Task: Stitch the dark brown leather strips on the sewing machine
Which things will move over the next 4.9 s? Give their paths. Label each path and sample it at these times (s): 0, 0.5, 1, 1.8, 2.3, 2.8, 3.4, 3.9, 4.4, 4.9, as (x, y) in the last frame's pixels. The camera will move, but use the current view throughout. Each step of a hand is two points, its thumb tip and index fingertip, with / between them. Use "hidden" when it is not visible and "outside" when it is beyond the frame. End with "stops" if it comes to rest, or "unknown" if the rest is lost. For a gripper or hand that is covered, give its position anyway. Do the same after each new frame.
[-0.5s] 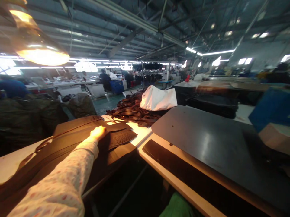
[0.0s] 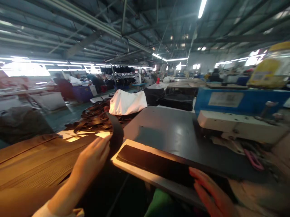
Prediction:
dark brown leather strip: (116, 134) (191, 165) (217, 183) (215, 182) (214, 180) (212, 175) (212, 169) (208, 160) (205, 152) (201, 141)
left hand: (109, 147)/(114, 137) (218, 210)/(226, 203) (196, 149)/(199, 146) (198, 144)/(202, 142) (197, 142)/(201, 140) unknown
right hand: (193, 191)/(187, 171) (212, 164)/(199, 164) (218, 154)/(214, 158) (207, 139)/(206, 135) (207, 138)/(202, 134) stops

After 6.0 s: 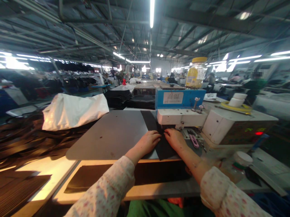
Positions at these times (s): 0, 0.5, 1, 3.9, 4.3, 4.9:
dark brown leather strip: (153, 125) (150, 120) (147, 116) (140, 174) stops
dark brown leather strip: hidden hidden hidden outside outside (141, 167)
left hand: (160, 139)/(162, 137) (157, 138)/(160, 134) (153, 128)/(153, 129) outside outside (150, 204)/(161, 178)

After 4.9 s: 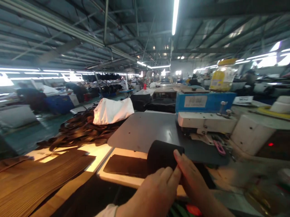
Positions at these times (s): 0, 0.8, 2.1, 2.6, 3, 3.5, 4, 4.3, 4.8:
dark brown leather strip: (164, 158) (195, 172) (198, 170) (196, 168) (193, 163) (191, 158) (188, 153) (187, 149) (185, 144)
left hand: (171, 188)/(181, 170) (182, 147)/(182, 142) (182, 142)/(181, 140) stops
right hand: (172, 158)/(165, 152) (188, 140)/(188, 140) (186, 134)/(184, 136) stops

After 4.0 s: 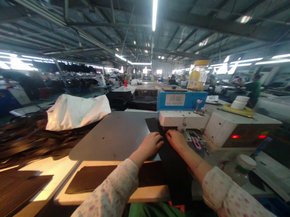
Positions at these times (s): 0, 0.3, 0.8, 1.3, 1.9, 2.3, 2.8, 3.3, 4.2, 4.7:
dark brown leather strip: (170, 153) (169, 150) (167, 144) (165, 139) (158, 130) (154, 126) (152, 122) (148, 118) (159, 155) (143, 195)
left hand: (164, 142)/(164, 139) (164, 142)/(164, 139) (164, 142)/(164, 139) (164, 142)/(164, 139) (164, 142)/(164, 139) (164, 142)/(165, 139) (159, 140)/(163, 137) (157, 133)/(157, 133) outside (113, 191)/(121, 185)
right hand: (167, 134)/(167, 136) (167, 134)/(167, 136) (167, 134)/(167, 135) (167, 134)/(167, 135) (167, 134)/(167, 136) (167, 134)/(167, 135) (167, 134)/(167, 135) (168, 134)/(167, 136) (171, 174)/(163, 183) unknown

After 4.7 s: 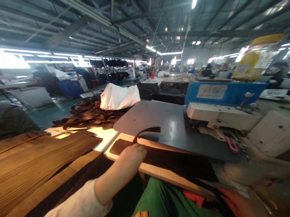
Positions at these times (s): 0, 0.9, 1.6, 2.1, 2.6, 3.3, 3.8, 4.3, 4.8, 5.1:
dark brown leather strip: (168, 164) (162, 158) (160, 158) (166, 155) stops
dark brown leather strip: hidden hidden hidden (22, 166) (102, 135) (203, 161) (199, 165) (198, 165) (201, 165) (202, 164)
left hand: (141, 157)/(147, 156) (134, 160)/(134, 149) (113, 153)/(116, 145) (58, 148)/(49, 152) (97, 138)/(100, 131) (197, 152)/(207, 144) (191, 140)/(190, 135) (191, 140)/(192, 134) (191, 138)/(191, 133) (191, 137)/(190, 132)

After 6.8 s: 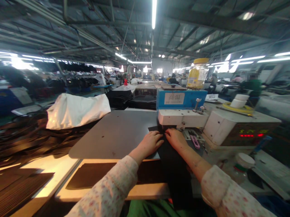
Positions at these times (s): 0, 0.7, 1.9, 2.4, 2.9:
dark brown leather strip: (174, 162) (172, 157) (165, 143) (163, 136) (158, 130)

